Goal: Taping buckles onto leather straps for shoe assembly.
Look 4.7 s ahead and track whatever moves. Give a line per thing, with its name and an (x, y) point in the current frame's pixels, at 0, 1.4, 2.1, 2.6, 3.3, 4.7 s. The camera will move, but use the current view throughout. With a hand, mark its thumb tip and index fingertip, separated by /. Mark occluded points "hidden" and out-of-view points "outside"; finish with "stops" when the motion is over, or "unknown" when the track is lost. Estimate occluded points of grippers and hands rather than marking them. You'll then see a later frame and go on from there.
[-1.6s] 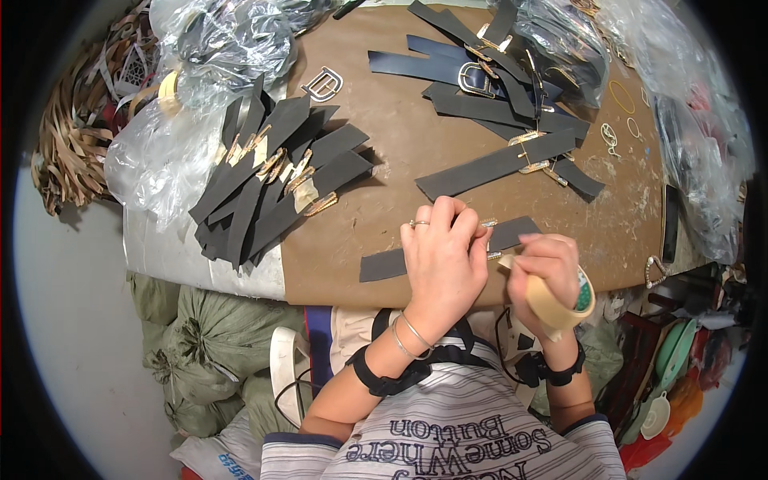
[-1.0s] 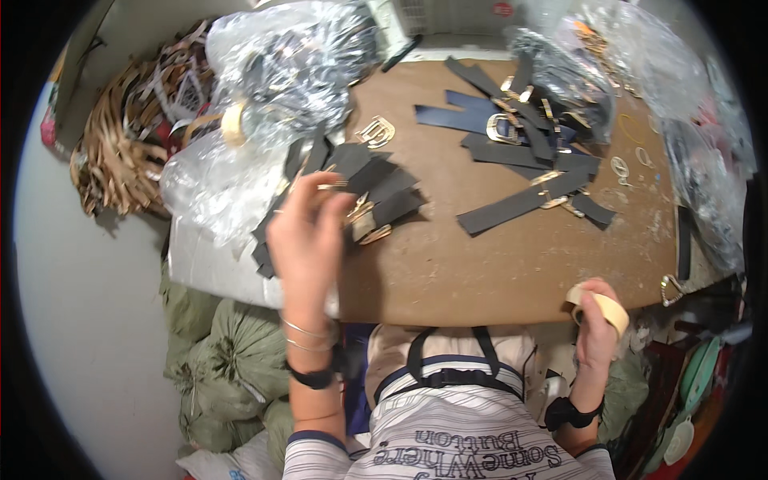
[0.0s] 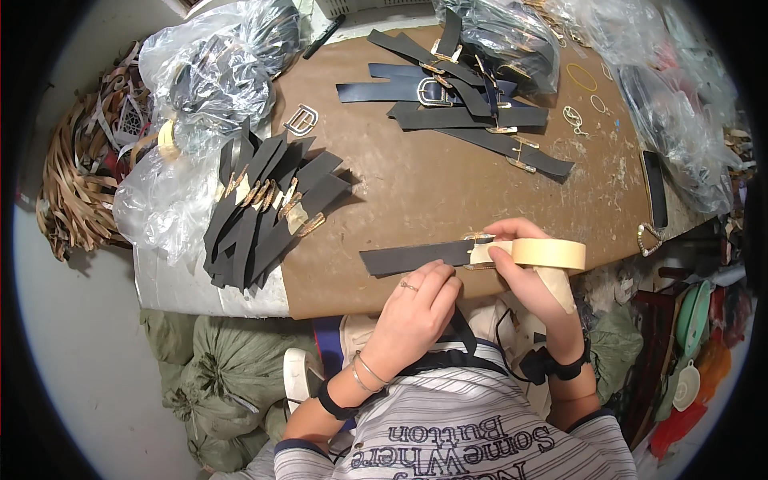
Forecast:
roll of masking tape: (548, 253) (570, 292) (552, 293) (561, 296) (550, 256) (536, 266)
dark strap with gold buckle: (449, 254) (442, 256) (238, 193) (238, 193) hidden hidden
dark strap with gold buckle: hidden hidden hidden (410, 93) (442, 264) (444, 268)
left hand: (447, 300)/(459, 281) (487, 253)/(469, 234) (412, 125)/(407, 97) (426, 101)/(420, 85) (452, 297)/(460, 281) (476, 247)/(467, 248)
right hand: (498, 250)/(492, 233) (534, 268)/(538, 265) (511, 275)/(510, 269) (521, 281)/(518, 274) (496, 257)/(489, 243) (494, 252)/(497, 245)

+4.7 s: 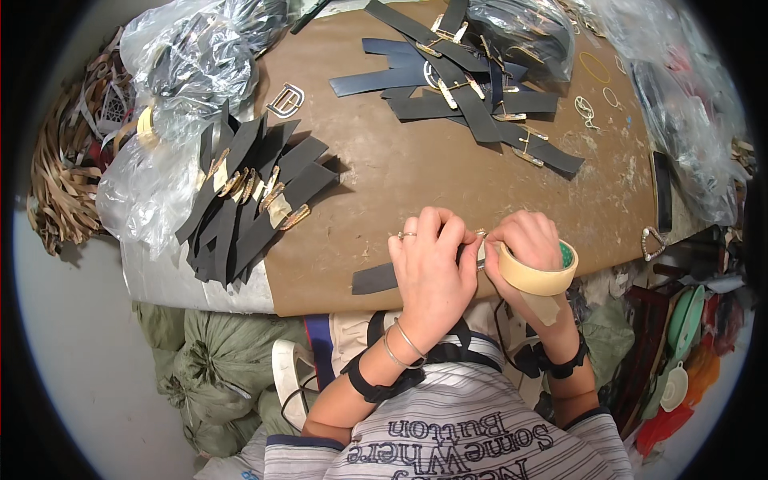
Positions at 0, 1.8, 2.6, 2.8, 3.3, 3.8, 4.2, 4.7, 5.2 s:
roll of masking tape: (538, 268) (573, 304) (552, 255) (550, 243) (536, 248) (540, 247) (536, 250) (540, 248) (588, 273)
dark strap with gold buckle: (457, 86) (456, 119) (445, 257) (441, 258) (440, 257) (431, 261) (428, 257) (430, 261) (438, 258)
left hand: (474, 243)/(465, 243) (456, 126)/(463, 114) (459, 277)/(458, 243) (458, 288)/(460, 264) (435, 257)/(429, 240) (440, 294)/(455, 275) (448, 294)/(467, 263) (476, 243)/(471, 233) (478, 238)/(466, 226)
right hand: (493, 249)/(497, 242) (539, 297)/(536, 277) (494, 248)/(486, 223) (495, 246)/(483, 219) (478, 265)/(468, 227) (486, 245)/(473, 205) (486, 244)/(485, 215) (490, 241)/(500, 229) (545, 252)/(553, 249)

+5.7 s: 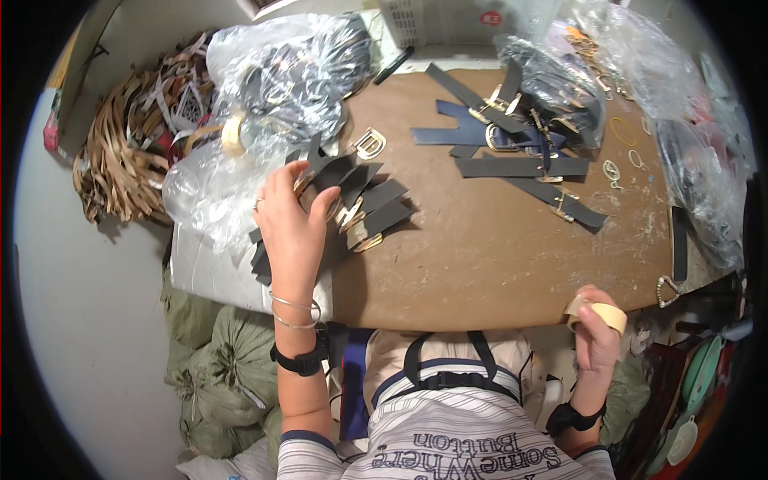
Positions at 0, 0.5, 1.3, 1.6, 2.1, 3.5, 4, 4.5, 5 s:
roll of masking tape: (599, 314) (593, 323) (600, 330) (565, 286) (559, 300) (577, 312) (601, 336) (553, 290) (552, 296)
navy and gray strap with buckle: (478, 137) (475, 139) (479, 286) (475, 290) (473, 289) (328, 183) hidden hidden hidden
dark strap with gold buckle: (523, 168) (523, 168) (523, 168) (523, 168) (523, 168) (523, 168) (517, 217) (461, 292) (460, 293)
left hand: (336, 185)/(315, 166) (485, 150)/(481, 130) (480, 298)/(489, 277) (472, 331)/(487, 309) (494, 328)/(504, 289) (381, 182)/(362, 156) (516, 207)/(513, 199) (466, 319)/(474, 307) (479, 327)/(492, 298)
right hand: (580, 315)/(584, 284) (563, 329)/(572, 279) (558, 329)/(562, 299) (519, 286)/(515, 263) (521, 287)/(527, 274) (547, 308)/(557, 264) (567, 329)/(572, 293) (508, 288)/(500, 271) (515, 288)/(520, 279)

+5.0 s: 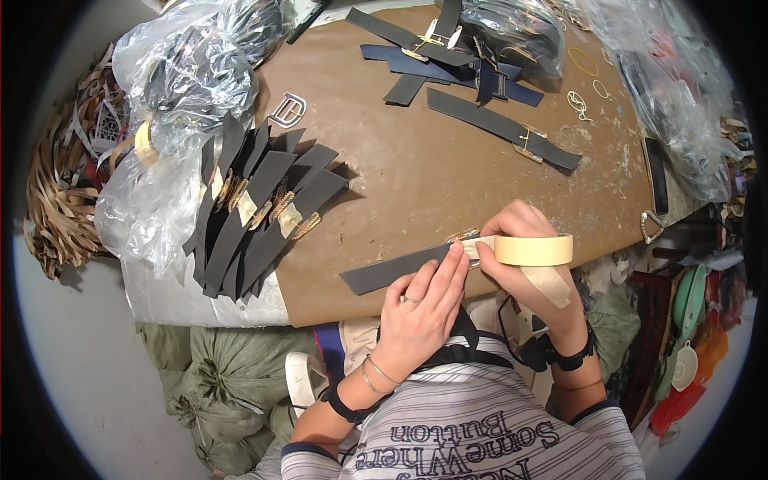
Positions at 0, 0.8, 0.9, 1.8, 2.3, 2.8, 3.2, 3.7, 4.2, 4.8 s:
roll of masking tape: (533, 250) (585, 272) (600, 269) (608, 273) (539, 216) (541, 224) (544, 259) (599, 261) (571, 288) (617, 277)
dark strap with gold buckle: (425, 262) (435, 264) (419, 263) (242, 200) (242, 200) (242, 200) (242, 200) hidden hidden hidden
dark strap with gold buckle: (506, 128) (506, 128) (506, 128) (466, 218) (443, 244) (443, 247) (445, 240) (300, 201) (233, 163) (233, 163)
dark strap with gold buckle: (409, 40) (409, 40) (409, 40) (409, 40) (409, 40) (409, 40) (409, 40) (409, 40) (395, 47) (462, 231)
left hand: (454, 294)/(463, 261) (477, 264)/(456, 245) (448, 259)/(425, 239) (467, 214)/(466, 199) (464, 280)/(475, 251) (475, 257)/(473, 230) (476, 218)/(469, 221) (339, 206)/(308, 183) (421, 74)/(432, 48) (472, 268)/(474, 210)
right hand: (487, 246)/(492, 236) (545, 251)/(550, 247) (564, 248)/(567, 244) (564, 259)/(561, 230) (485, 228)/(479, 217) (495, 227)/(505, 220) (500, 234)/(504, 228) (577, 242)/(580, 235) (531, 280)/(527, 273) (588, 269)/(586, 241)

